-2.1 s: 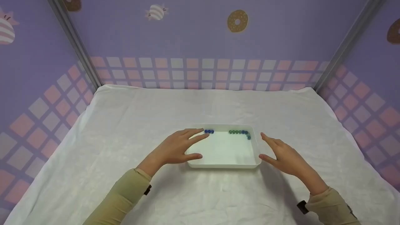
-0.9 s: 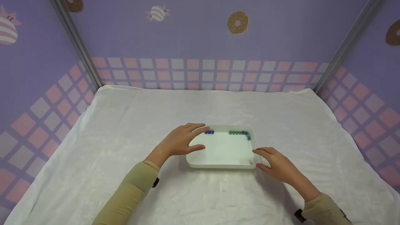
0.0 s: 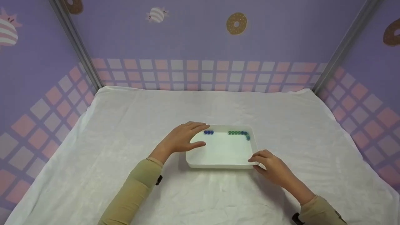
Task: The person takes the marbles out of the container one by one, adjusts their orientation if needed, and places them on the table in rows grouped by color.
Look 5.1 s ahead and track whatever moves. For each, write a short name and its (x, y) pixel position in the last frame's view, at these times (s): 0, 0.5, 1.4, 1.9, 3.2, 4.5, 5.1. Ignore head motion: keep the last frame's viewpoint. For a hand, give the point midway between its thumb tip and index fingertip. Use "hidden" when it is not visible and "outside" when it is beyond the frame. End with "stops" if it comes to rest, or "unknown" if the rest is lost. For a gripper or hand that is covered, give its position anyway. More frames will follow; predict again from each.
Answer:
left hand: (206, 132) (207, 131) (216, 129) (222, 127) (239, 126) (243, 133) (246, 143)

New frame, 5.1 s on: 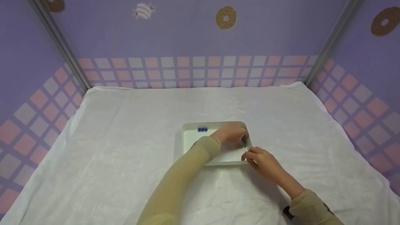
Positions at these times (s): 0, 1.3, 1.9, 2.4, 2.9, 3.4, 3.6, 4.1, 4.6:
green glass marble: hidden hidden (243, 135) (241, 135) (237, 142) (237, 158) (239, 164) (238, 181) (237, 177)
left hand: (240, 139) (240, 138) (241, 132) (238, 132) (234, 140) (235, 155) (237, 161) (236, 178) (235, 175)

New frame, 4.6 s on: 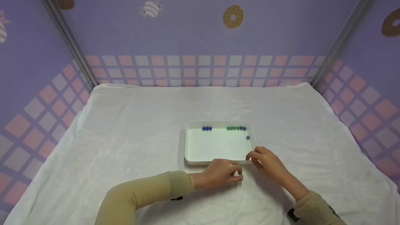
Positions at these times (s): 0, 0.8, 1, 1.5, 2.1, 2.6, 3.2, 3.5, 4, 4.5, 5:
left hand: (239, 174) (235, 174) (234, 174) (233, 174) (233, 174) (234, 174) (234, 174) (233, 176) (233, 177) (234, 162) (232, 136)

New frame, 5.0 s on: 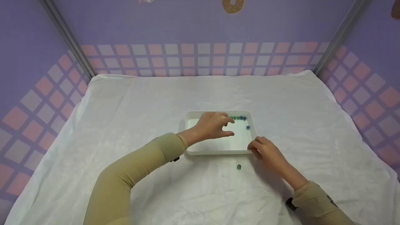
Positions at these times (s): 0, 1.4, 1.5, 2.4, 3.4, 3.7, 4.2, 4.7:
green glass marble: (228, 118) (228, 118) (228, 118) (228, 118) (229, 119) (232, 122) (235, 131) (237, 141)
left hand: (231, 127) (235, 111) (235, 113) (226, 115) (228, 118) (230, 121) (233, 130) (235, 140)

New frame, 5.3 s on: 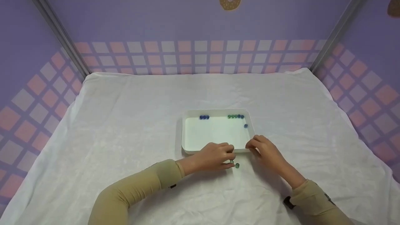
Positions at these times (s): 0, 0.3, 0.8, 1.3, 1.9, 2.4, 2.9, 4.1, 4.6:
left hand: (230, 160) (229, 163) (229, 163) (227, 163) (226, 163) (226, 163) (225, 164) (222, 120) (218, 108)

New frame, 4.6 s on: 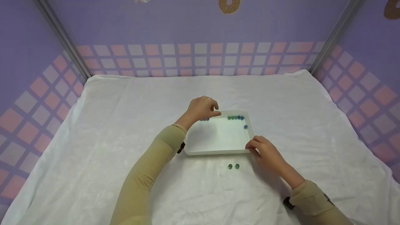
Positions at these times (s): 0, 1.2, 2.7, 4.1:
left hand: (217, 110) (226, 113) (224, 116) (224, 118)

